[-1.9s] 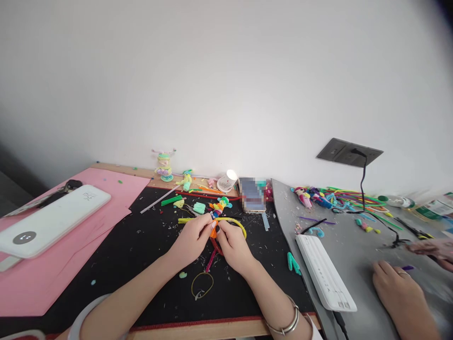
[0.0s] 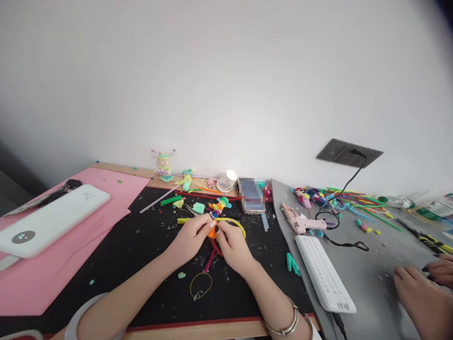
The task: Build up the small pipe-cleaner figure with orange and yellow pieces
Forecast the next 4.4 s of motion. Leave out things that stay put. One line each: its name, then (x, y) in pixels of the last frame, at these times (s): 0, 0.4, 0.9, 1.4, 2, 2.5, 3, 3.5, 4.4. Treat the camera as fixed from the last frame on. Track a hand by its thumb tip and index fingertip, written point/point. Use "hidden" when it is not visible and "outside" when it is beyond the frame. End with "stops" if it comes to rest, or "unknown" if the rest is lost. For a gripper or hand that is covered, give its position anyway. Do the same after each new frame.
left hand: (213, 221)/(208, 233) (213, 222)/(210, 234) (213, 222)/(209, 234) (214, 220)/(209, 232) (213, 218)/(212, 230) (211, 217)/(205, 233) (203, 210)/(206, 219) (210, 219)/(204, 232) (210, 220)/(206, 231)

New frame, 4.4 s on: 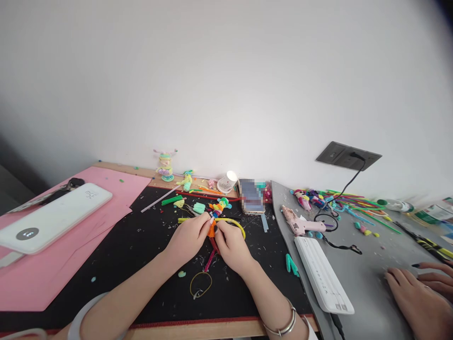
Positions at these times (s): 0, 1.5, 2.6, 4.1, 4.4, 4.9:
left hand: (210, 220)/(206, 231) (201, 209)/(197, 215) (210, 218)/(204, 234) (214, 225)/(216, 235) stops

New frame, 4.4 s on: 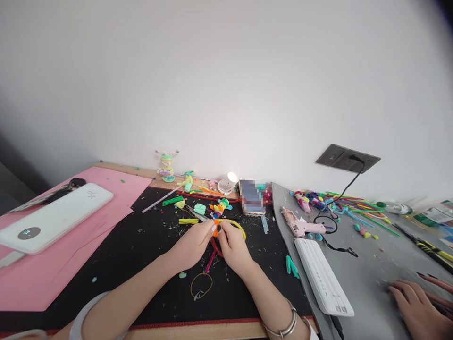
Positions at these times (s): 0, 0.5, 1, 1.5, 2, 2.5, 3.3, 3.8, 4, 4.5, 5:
orange pipe-cleaner piece: (216, 228) (215, 227) (216, 227) (216, 227) (216, 224) (219, 221) (218, 216) (219, 217) (219, 216) (218, 217) (208, 209)
left hand: (215, 227)/(217, 236) (215, 227)/(216, 237) (215, 226)/(215, 237) (216, 226)/(217, 235) (216, 222)/(213, 235) (215, 221)/(208, 234) (214, 219)/(209, 233) (215, 222)/(210, 234) (215, 222)/(209, 234) (215, 222)/(209, 233) (201, 210)/(200, 217)

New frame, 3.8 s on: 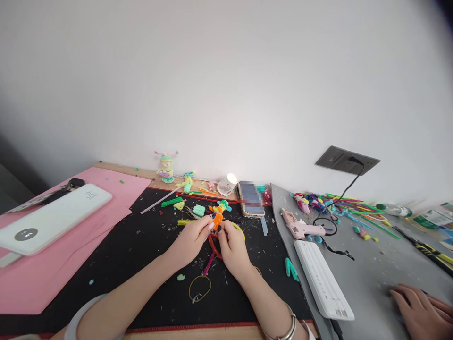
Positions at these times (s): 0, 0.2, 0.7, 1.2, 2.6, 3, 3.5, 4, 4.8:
orange pipe-cleaner piece: (218, 218) (218, 218) (217, 219) (207, 211) (186, 214) stops
yellow pipe-cleaner piece: (183, 223) (183, 223) (183, 223) (183, 223) (183, 223) (183, 223) (183, 223) (183, 223) (197, 216)
left hand: (214, 223)/(209, 236) (214, 223)/(208, 235) (214, 223)/(208, 235) (201, 211)/(199, 218) (185, 201)/(184, 208) (184, 199)/(184, 204) (190, 202)/(187, 211) (181, 197)/(180, 209) (196, 210)/(194, 215)
right hand: (220, 229)/(216, 236) (220, 229)/(215, 235) (220, 229)/(216, 236) (224, 225)/(221, 232) (235, 221)/(225, 223) (233, 222)/(230, 225) (237, 220)/(230, 220) (238, 217)/(235, 225) (242, 216)/(237, 222)

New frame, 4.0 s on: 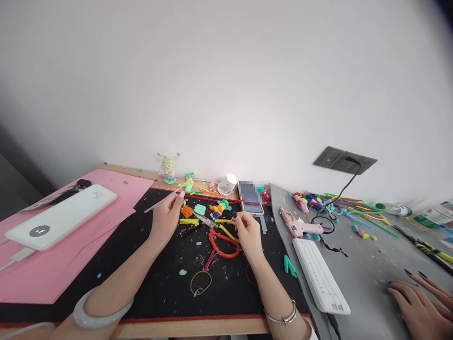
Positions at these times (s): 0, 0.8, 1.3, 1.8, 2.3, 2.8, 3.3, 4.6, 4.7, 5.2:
yellow pipe-cleaner piece: (189, 222) (197, 212) (216, 222) stops
left hand: (183, 196)/(182, 207) (197, 208)/(195, 213) (215, 224)/(214, 221) (213, 226)/(214, 218) (217, 225)/(214, 220) (216, 222)/(209, 223) (216, 225)/(213, 220) (213, 221)/(212, 225) stops
right hand: (237, 215)/(234, 223) (241, 214)/(236, 219) (222, 224)/(221, 224) (224, 220)/(224, 227) (221, 222)/(218, 231) (216, 231)/(216, 226) (218, 228)/(219, 224) (216, 230)/(218, 228) stops

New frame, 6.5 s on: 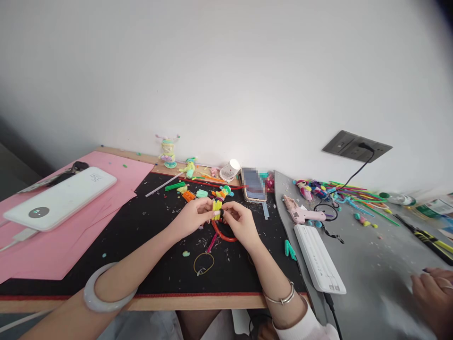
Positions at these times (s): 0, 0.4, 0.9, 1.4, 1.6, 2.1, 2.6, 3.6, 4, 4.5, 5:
yellow pipe-cleaner piece: (217, 210) (214, 208) (215, 209) (216, 212) (217, 213) (221, 215) (216, 206) (214, 199) stops
pink hot glue gun: (300, 213) (300, 213) (300, 213) (300, 213) (300, 213) (300, 213) (300, 213) (301, 209) (308, 190) (268, 188) (235, 200)
left hand: (221, 213)/(217, 212) (220, 209)/(216, 207) (218, 207)/(213, 205) (217, 207)/(214, 208) (217, 208)/(213, 210) (220, 213)/(216, 216) (213, 201)/(210, 205) (208, 196)/(206, 196) stops
right hand: (224, 211)/(221, 210) (223, 212)/(219, 210) (224, 213)/(220, 213) (224, 212)/(222, 213) (226, 209)/(225, 212) (232, 204)/(232, 210) (285, 202)/(284, 192) (303, 213)/(308, 209) (308, 202)/(308, 204) (259, 200)/(257, 185) (234, 212)/(229, 197)

